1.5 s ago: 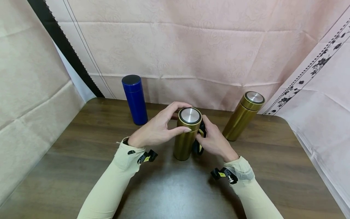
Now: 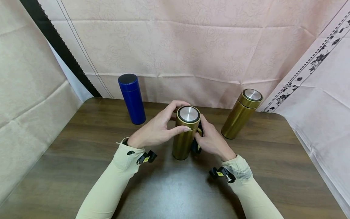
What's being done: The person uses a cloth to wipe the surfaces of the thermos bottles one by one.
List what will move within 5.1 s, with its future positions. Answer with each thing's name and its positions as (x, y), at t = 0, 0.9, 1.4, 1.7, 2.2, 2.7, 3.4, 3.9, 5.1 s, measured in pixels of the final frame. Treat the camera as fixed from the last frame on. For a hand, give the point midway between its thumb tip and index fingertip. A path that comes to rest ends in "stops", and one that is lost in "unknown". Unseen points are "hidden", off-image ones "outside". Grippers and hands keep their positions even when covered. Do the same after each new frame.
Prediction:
right hand: (191, 122) (191, 122) (191, 122) (191, 122) (192, 123) (192, 123) (191, 123) (195, 123) (190, 134)

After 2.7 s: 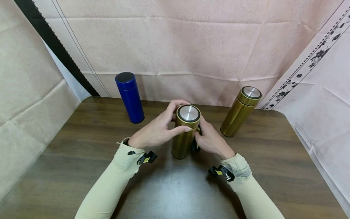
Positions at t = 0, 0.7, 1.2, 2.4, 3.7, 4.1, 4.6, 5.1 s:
gold thermos bottle: (184, 134) (184, 134) (183, 134) (181, 136) (180, 138) (180, 139) (184, 139) (194, 141)
folded gray and yellow cloth: (197, 136) (197, 136) (200, 130) (196, 139) (198, 125) (194, 146) (209, 117) (229, 104)
left hand: (188, 117) (188, 117) (186, 118) (184, 121) (183, 123) (183, 125) (189, 126) (199, 129)
right hand: (190, 122) (189, 121) (193, 122) (189, 132) (190, 123) (187, 135) (201, 121) (215, 109)

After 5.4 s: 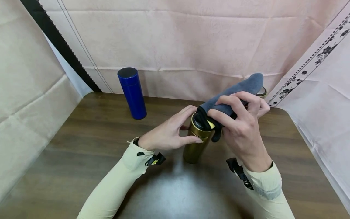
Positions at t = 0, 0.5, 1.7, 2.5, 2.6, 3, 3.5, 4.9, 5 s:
gold thermos bottle: (197, 139) (197, 139) (198, 139) (196, 145) (196, 146) (198, 139) stops
folded gray and yellow cloth: (229, 102) (226, 104) (225, 104) (224, 109) (221, 109) (220, 106) (235, 106) (226, 107) (226, 107)
right hand: (213, 112) (212, 107) (214, 108) (214, 121) (211, 120) (213, 114) (224, 116) (218, 118) (220, 118)

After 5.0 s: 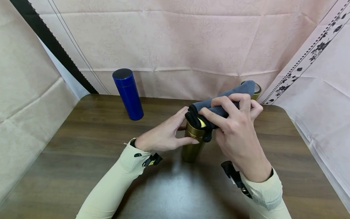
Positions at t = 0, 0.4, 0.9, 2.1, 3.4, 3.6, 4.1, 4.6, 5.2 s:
gold thermos bottle: (195, 137) (194, 138) (195, 137) (196, 138) (196, 144) (195, 148) (195, 147) (197, 139) (196, 150)
folded gray and yellow cloth: (219, 105) (219, 105) (220, 105) (219, 107) (216, 107) (211, 108) (207, 107) (219, 108) (211, 112)
right hand: (213, 117) (215, 117) (215, 116) (214, 116) (207, 115) (198, 116) (194, 114) (210, 114) (203, 121)

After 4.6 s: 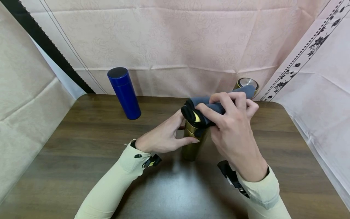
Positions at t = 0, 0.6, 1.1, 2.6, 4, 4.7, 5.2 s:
gold thermos bottle: (194, 137) (192, 150) (192, 148) (195, 143) (196, 143) (194, 147) (196, 138)
folded gray and yellow cloth: (215, 106) (206, 111) (206, 107) (211, 106) (211, 106) (204, 107) (208, 104)
left hand: (200, 124) (196, 129) (196, 129) (200, 126) (200, 127) (198, 131) (200, 124)
right hand: (206, 112) (198, 120) (197, 115) (203, 112) (201, 113) (191, 115) (196, 109)

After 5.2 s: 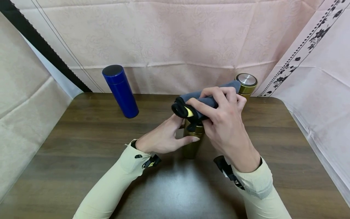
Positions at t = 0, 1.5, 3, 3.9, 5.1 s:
gold thermos bottle: (193, 136) (195, 136) (195, 138) (198, 138) (143, 85)
folded gray and yellow cloth: (205, 102) (211, 103) (221, 108) (220, 104) (223, 121)
left hand: (197, 122) (199, 124) (200, 128) (203, 133) (137, 86)
right hand: (193, 107) (202, 107) (214, 117) (218, 103) (211, 120)

